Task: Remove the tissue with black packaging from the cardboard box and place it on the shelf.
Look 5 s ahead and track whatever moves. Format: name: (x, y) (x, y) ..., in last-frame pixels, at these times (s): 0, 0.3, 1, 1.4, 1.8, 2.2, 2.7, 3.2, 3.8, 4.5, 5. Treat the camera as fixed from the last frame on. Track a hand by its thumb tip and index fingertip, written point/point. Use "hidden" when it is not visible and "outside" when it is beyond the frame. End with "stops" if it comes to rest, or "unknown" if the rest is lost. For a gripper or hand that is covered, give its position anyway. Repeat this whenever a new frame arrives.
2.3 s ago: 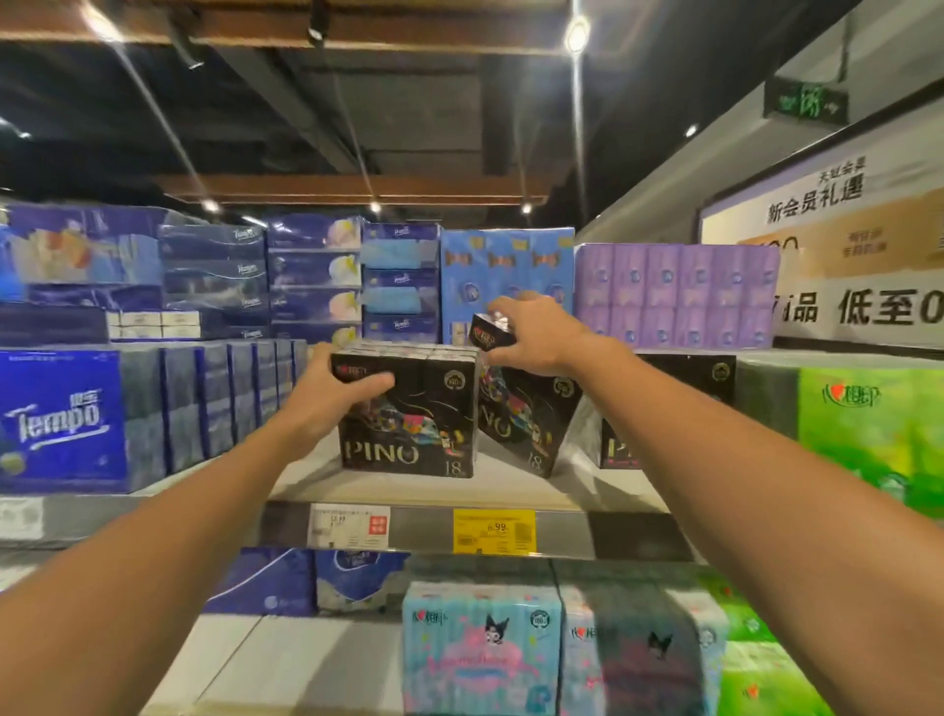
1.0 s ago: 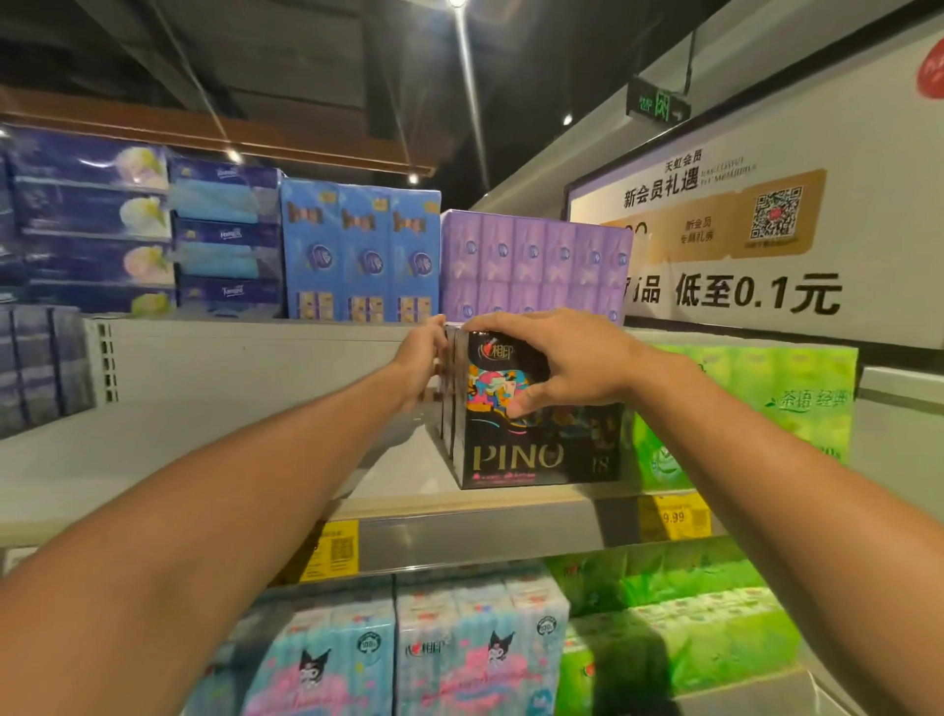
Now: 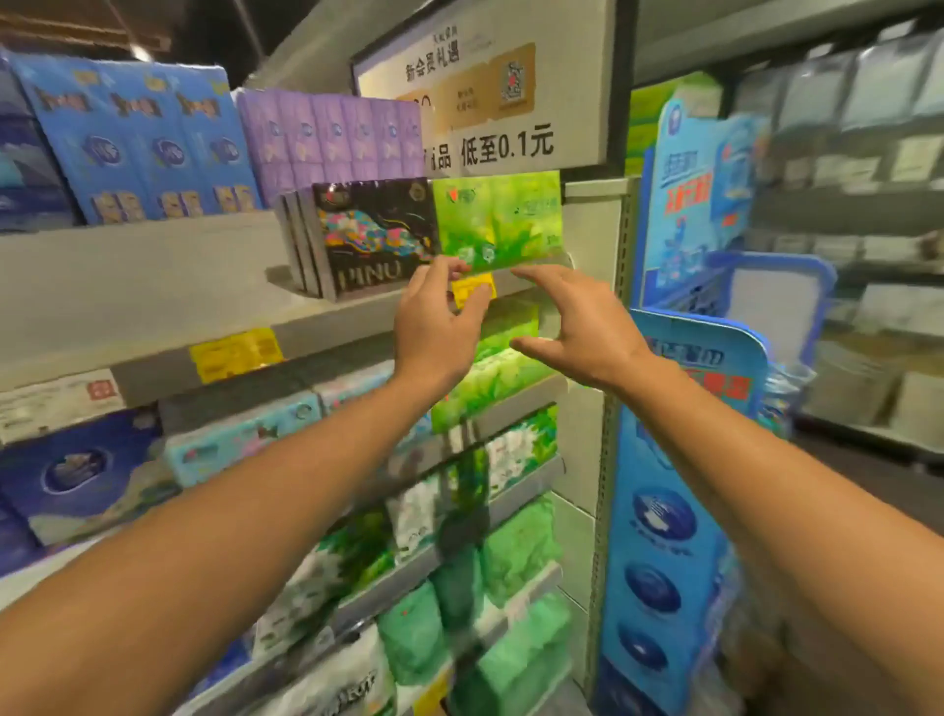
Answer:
black PINO tissue pack: hidden hidden hidden hidden hidden hidden hidden outside outside (43, 266) (52, 285)
black PINO tissue pack: hidden hidden hidden hidden hidden hidden hidden outside (262, 212) (239, 238) (212, 259)
left hand: (482, 291)/(470, 281) outside/(924, 568) unknown
right hand: (516, 344)/(521, 274) outside unknown

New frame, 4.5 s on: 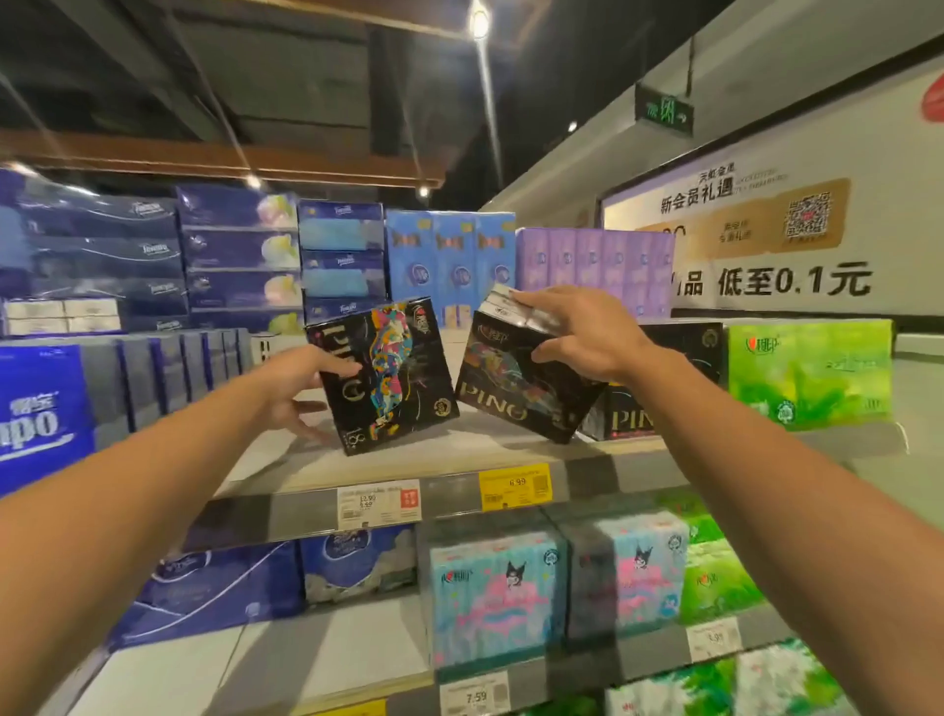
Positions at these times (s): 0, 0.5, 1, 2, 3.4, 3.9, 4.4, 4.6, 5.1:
black PINO tissue pack: (383, 373) (378, 383) (459, 335) (512, 361) hidden hidden hidden hidden hidden
black PINO tissue pack: (528, 366) (502, 384) (608, 330) (651, 384) (677, 371) stops
left hand: (361, 373)/(347, 366) (404, 356)/(400, 307) (456, 322)/(411, 316) (523, 350)/(509, 345) (666, 378)/(646, 365) unknown
right hand: (533, 349)/(517, 289) (482, 373)/(458, 313) (631, 304)/(608, 233) (642, 392)/(615, 321) (813, 544)/(850, 434) unknown

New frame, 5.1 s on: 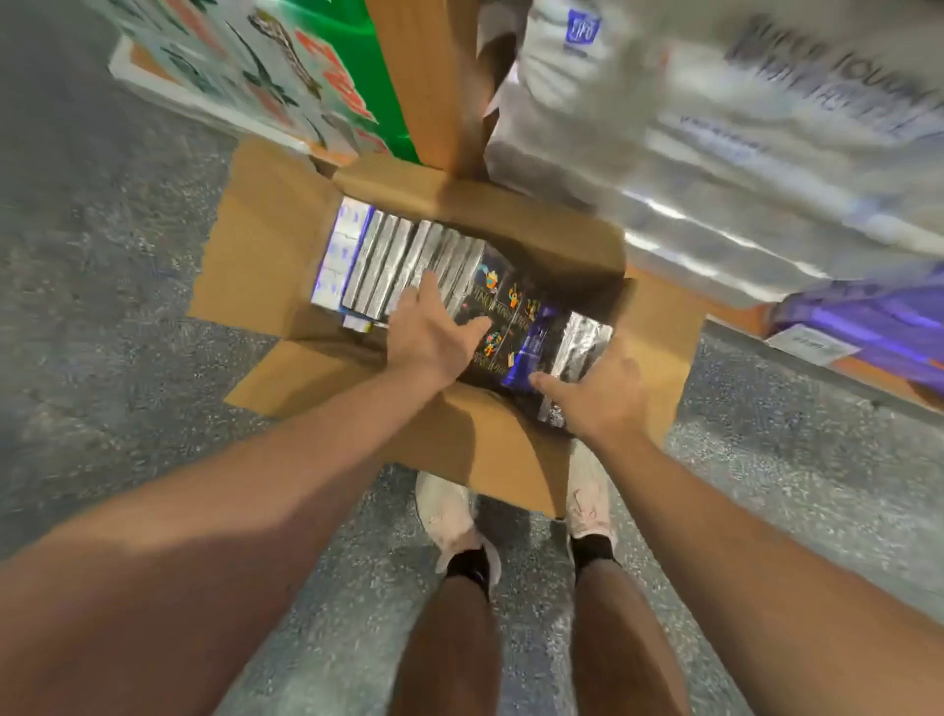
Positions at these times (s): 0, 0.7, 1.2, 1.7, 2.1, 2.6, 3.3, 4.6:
black PINO tissue pack: (488, 306) (365, 198) hidden hidden hidden hidden hidden hidden
black PINO tissue pack: (572, 366) (553, 209) hidden hidden hidden hidden hidden hidden
left hand: (488, 315)/(421, 273) (363, 229)/(275, 188) unknown
right hand: (529, 372)/(605, 351) (545, 253)/(625, 143) unknown

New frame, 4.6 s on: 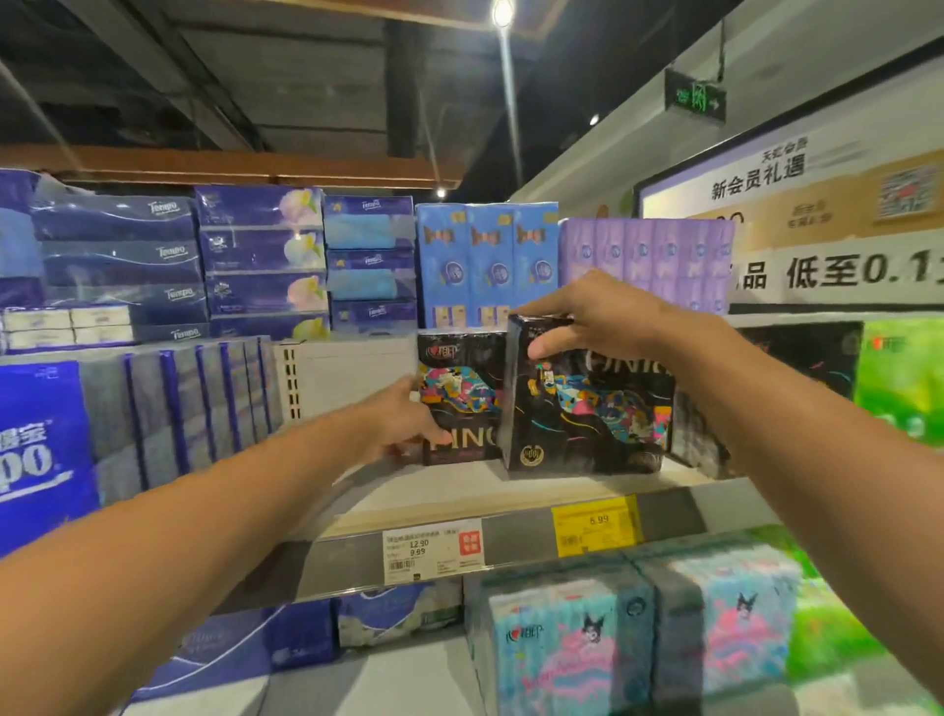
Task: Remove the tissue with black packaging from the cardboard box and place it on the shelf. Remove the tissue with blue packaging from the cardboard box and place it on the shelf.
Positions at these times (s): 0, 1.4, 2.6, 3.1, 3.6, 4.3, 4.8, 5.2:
black PINO tissue pack: (587, 396) (529, 392) stops
left hand: (449, 445)/(443, 392) (555, 399)/(536, 374) unknown
right hand: (530, 350)/(514, 314) (664, 512)/(692, 406) unknown

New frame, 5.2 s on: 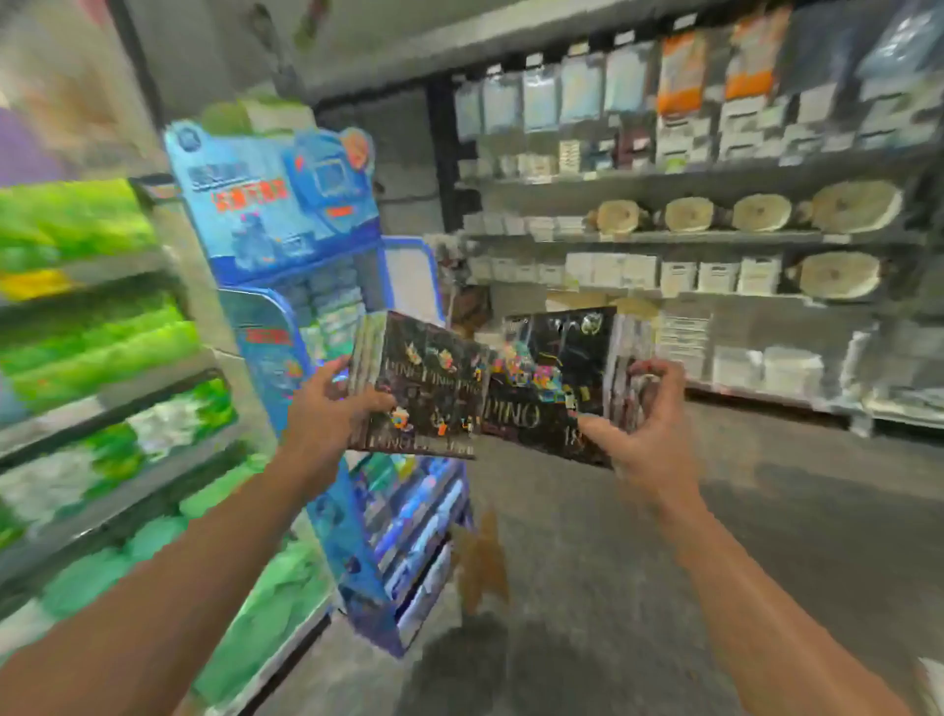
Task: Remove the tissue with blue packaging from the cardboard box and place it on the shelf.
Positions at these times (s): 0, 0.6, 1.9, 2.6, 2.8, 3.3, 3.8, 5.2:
black PINO tissue pack: (417, 385) outside outside outside outside outside hidden hidden
black PINO tissue pack: (561, 384) outside outside outside outside outside outside outside
left hand: (388, 406)/(363, 364) outside outside outside outside outside outside outside
right hand: (579, 421)/(626, 375) outside outside outside outside outside outside outside

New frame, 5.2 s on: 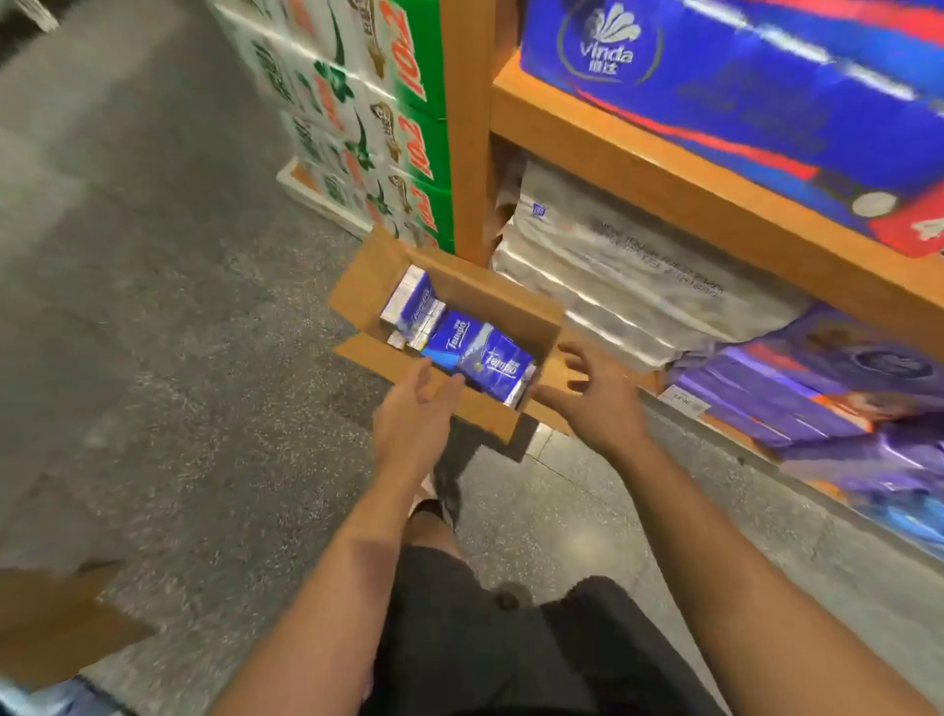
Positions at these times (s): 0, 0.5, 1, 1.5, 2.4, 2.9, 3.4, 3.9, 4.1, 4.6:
blue Tempo tissue pack: (453, 338) (453, 338) (453, 338) (452, 329) outside hidden hidden hidden hidden hidden
blue Tempo tissue pack: (500, 366) (500, 366) (484, 368) (482, 349) outside hidden hidden hidden hidden hidden
left hand: (461, 372)/(439, 356) (447, 328)/(433, 321) (454, 351)/(458, 361) (448, 339)/(448, 344) outside unknown
right hand: (527, 390)/(556, 343) (483, 348)/(500, 330) (486, 370)/(502, 346) (486, 359)/(500, 329) outside unknown

